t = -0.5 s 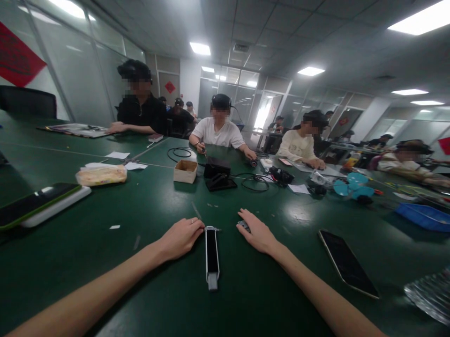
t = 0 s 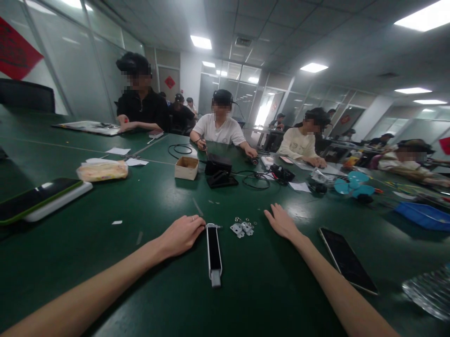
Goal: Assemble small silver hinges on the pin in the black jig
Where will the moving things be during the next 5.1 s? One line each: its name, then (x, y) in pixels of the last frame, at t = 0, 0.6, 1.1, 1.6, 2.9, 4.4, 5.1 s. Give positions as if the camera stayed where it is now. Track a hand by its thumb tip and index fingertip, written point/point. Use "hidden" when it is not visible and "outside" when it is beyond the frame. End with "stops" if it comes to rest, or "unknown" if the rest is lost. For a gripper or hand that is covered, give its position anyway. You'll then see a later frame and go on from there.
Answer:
black and silver jig with pin: (214, 253) (214, 253) (214, 253) (215, 254) (216, 271) stops
left hand: (203, 227)/(205, 229) (203, 228)/(205, 230) (203, 228)/(205, 230) (203, 229)/(205, 231) (205, 240)/(207, 241) stops
right hand: (265, 211)/(268, 205) (254, 218)/(245, 212) (254, 220)/(244, 218) (252, 220)/(248, 221) (229, 234)/(229, 236) (227, 240)/(225, 242) (226, 240)/(223, 241)

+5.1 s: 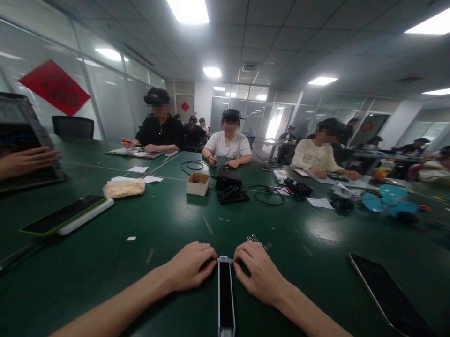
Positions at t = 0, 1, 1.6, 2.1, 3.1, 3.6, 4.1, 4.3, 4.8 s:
right hand: (237, 263)/(234, 265) (235, 265)/(232, 263) (254, 250)/(251, 247) (274, 248)/(269, 247) (270, 243)/(269, 249) (272, 243)/(268, 243) stops

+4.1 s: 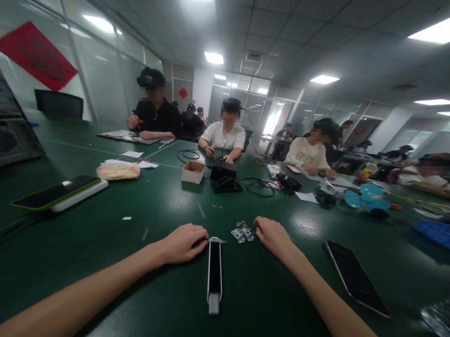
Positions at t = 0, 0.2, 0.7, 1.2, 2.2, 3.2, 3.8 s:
right hand: (259, 228)/(255, 227) (259, 227)/(255, 227) (258, 228)/(254, 227) (258, 227)/(254, 227) (257, 226)/(251, 224) (229, 238)/(228, 236) (228, 238)/(229, 236)

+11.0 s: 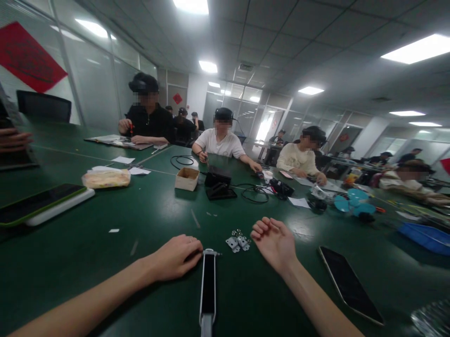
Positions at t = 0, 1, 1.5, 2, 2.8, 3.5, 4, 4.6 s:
right hand: (271, 219)/(272, 226) (254, 267)/(260, 236) (251, 258)/(256, 233) (262, 241)/(248, 232) (251, 239)/(249, 241) (251, 237)/(250, 241) (252, 234)/(251, 239) (228, 250)/(225, 253)

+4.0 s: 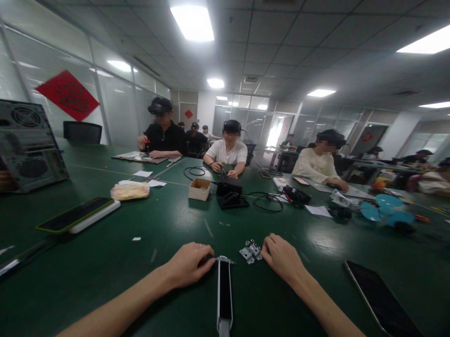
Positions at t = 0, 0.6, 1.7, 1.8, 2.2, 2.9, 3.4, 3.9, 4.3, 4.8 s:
right hand: (267, 245)/(266, 250) (242, 261)/(239, 264) (237, 263)/(237, 267) (237, 263)/(237, 267) (237, 264)/(234, 264) stops

